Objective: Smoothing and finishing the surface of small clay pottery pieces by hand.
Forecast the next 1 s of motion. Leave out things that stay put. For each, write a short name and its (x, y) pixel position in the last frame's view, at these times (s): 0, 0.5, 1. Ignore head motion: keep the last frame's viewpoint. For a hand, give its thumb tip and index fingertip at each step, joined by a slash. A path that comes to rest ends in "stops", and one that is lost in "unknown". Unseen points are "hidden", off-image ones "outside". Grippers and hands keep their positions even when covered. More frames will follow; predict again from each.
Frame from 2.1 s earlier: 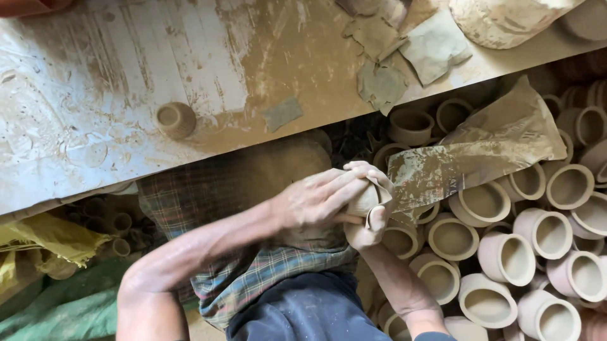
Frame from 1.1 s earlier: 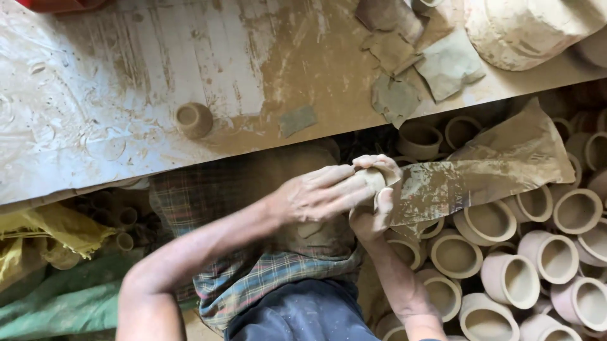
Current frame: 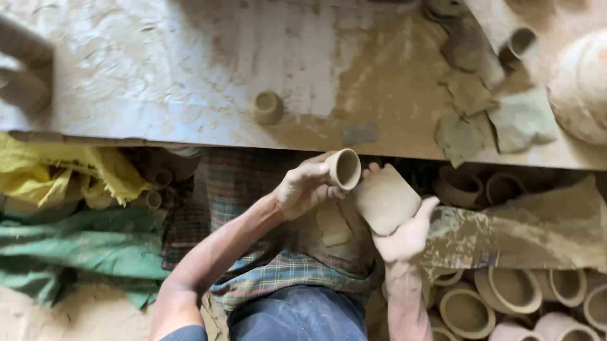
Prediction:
small clay cup: (343, 170) (219, 181) (157, 197)
dusty beige sanding pad: (387, 199) (348, 192) (326, 182)
left hand: (325, 166)/(350, 156) (217, 189)/(214, 169) (125, 203)/(166, 187)
right hand: (437, 190)/(387, 164) (392, 193)/(350, 189) (364, 180)/(339, 168)

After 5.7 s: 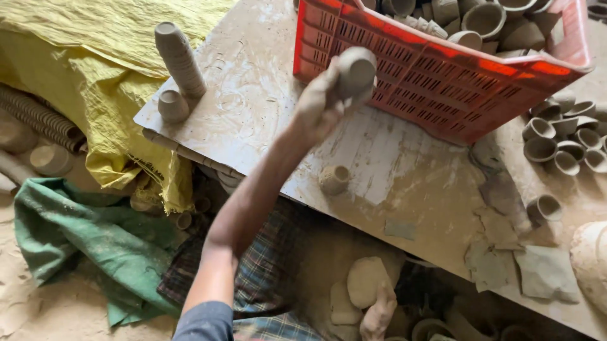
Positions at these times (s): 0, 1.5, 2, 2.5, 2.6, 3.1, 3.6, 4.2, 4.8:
small ribbed clay cup: (355, 73) (378, 295) (380, 298) (376, 299) (368, 290) (359, 279) (362, 276) (364, 273) (365, 282)
dusty beige sanding pad: (368, 281) (398, 307) (397, 306) (399, 303) (397, 302) (389, 299) stops
left hand: (329, 62)/(350, 60) (380, 316)/(385, 278) (378, 313)/(383, 279) (373, 312)/(381, 275) (365, 303)/(374, 274) (344, 261)/(357, 283) (349, 270)/(366, 275) (356, 284)/(366, 280) (358, 280)/(370, 283)
right hand: (379, 332)/(378, 307) (411, 313)/(396, 286) (431, 313)/(393, 277) (406, 312)/(395, 279) (414, 310)/(401, 286) (412, 307)/(394, 279) (410, 306)/(394, 279) stops

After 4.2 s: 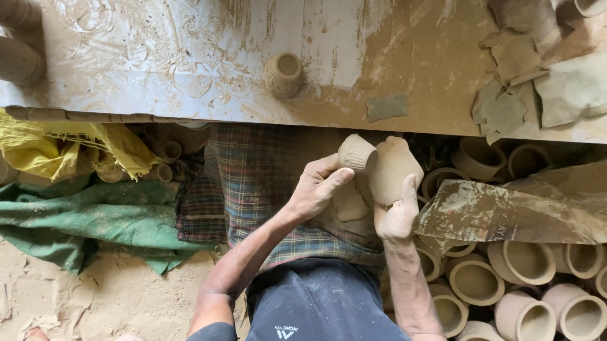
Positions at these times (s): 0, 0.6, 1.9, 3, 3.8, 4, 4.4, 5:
small ribbed clay cup: (357, 154) (360, 166) (365, 140) (360, 146) (378, 181) (364, 162) (355, 157) (356, 141)
dusty beige sanding pad: (395, 170) (393, 169) (381, 161) (396, 163) (394, 154) (402, 156) (400, 162) (389, 160)
left hand: (350, 172)/(362, 161) (350, 168)/(366, 163) (364, 172)/(358, 155) (344, 153)/(365, 144) (377, 201)/(386, 174) (351, 165)/(366, 163) (338, 158)/(354, 154) (344, 142)/(351, 137)
right hand: (416, 176)/(397, 149) (413, 176)/(393, 148) (408, 155)/(378, 132) (425, 165)/(399, 137) (427, 157)/(393, 140) (433, 159)/(400, 134) (434, 163)/(405, 135) unknown

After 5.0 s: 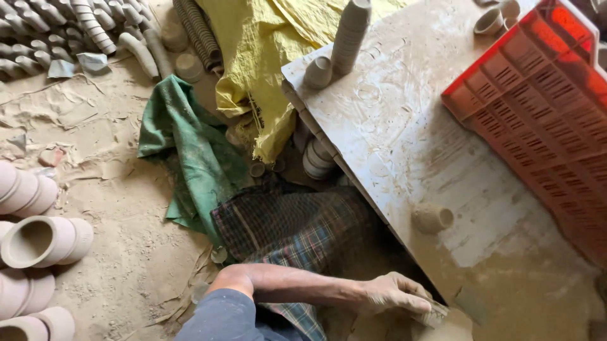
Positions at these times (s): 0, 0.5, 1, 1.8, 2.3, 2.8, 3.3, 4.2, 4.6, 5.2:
small ribbed clay cup: (432, 313) (427, 314) outside (413, 336) outside outside outside outside outside outside
left hand: (424, 304)/(429, 306) (423, 307)/(426, 313) outside/(439, 326) (416, 318)/(426, 331) outside (410, 337)/outside outside outside/(435, 335) outside outside

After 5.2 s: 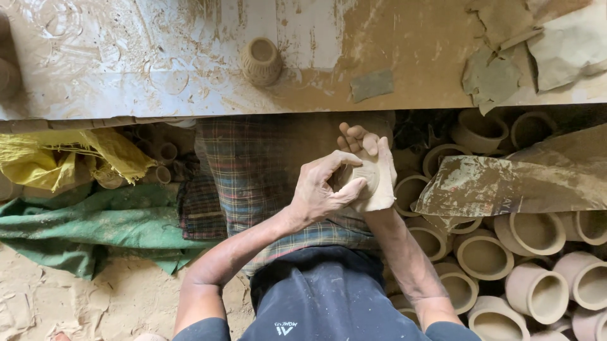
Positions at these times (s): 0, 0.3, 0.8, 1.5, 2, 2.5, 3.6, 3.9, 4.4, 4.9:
small ribbed clay cup: (358, 178) (357, 181) (359, 180) hidden hidden hidden hidden (342, 132) hidden hidden
dusty beige sanding pad: (378, 179) (377, 181) (379, 179) (372, 159) (368, 160) (381, 162) (388, 153) (387, 153) (390, 158) (386, 176)
left hand: (362, 182)/(357, 161) (366, 188)/(357, 160) (370, 185)/(361, 159) (368, 151)/(368, 138) (366, 156)/(361, 145) (369, 162)/(371, 142) (369, 156)/(370, 129) (330, 106)/(358, 126) (382, 173)/(368, 147) (375, 149)/(382, 144)
right hand: (386, 137)/(373, 151) (369, 138)/(361, 153) (377, 137)/(365, 152) (340, 152)/(341, 141) (343, 147)/(353, 129) (384, 116)/(354, 117) (344, 136)/(343, 118) (340, 151)/(346, 132) (388, 117)/(363, 124) (362, 142)/(366, 130)

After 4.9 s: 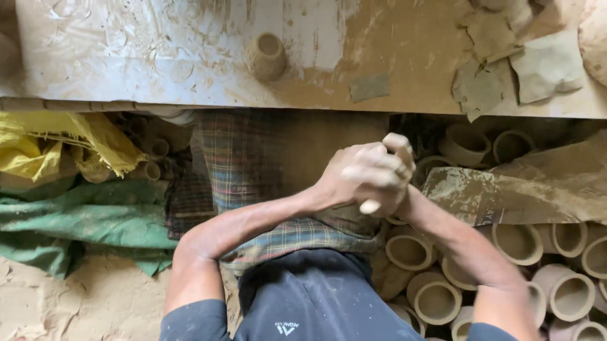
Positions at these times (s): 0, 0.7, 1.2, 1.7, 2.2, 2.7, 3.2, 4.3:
small ribbed clay cup: hidden hidden hidden (367, 155) (382, 160) (393, 155) (390, 159) (388, 164)
dusty beige sanding pad: (395, 180) (395, 173) (404, 155) (424, 166) (422, 162) (419, 151) (410, 155) (406, 153)
left hand: (381, 155)/(387, 150) (388, 167)/(394, 148) (384, 172)/(379, 150) (356, 134)/(377, 149) (382, 163)/(384, 142) (402, 171)/(392, 134) (391, 169)/(385, 137) (383, 189)/(389, 145)
right hand: (373, 147)/(375, 136) (407, 137)/(386, 136) (407, 125)/(402, 129) (454, 126)/(442, 138) (434, 136)/(416, 111) (417, 146)/(401, 118) (420, 159)/(409, 126) (410, 165)/(398, 133)

